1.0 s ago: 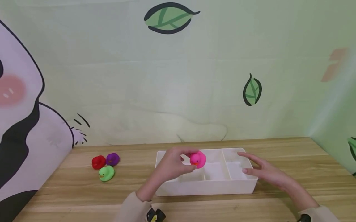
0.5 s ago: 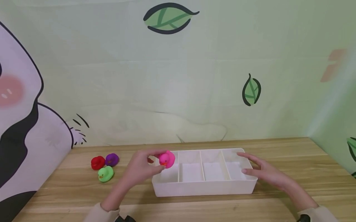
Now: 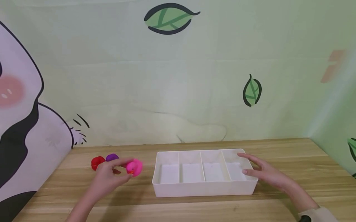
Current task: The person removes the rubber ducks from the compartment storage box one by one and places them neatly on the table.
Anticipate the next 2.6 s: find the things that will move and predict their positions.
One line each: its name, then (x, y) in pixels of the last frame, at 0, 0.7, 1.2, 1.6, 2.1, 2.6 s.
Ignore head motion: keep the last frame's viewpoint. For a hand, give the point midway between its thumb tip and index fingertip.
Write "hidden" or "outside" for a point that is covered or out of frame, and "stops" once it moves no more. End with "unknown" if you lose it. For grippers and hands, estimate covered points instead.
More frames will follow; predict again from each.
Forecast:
pink rubber duck: (134, 167) (100, 174) (90, 173) (87, 174) (90, 175) (90, 175)
left hand: (136, 163) (103, 169) (94, 169) stops

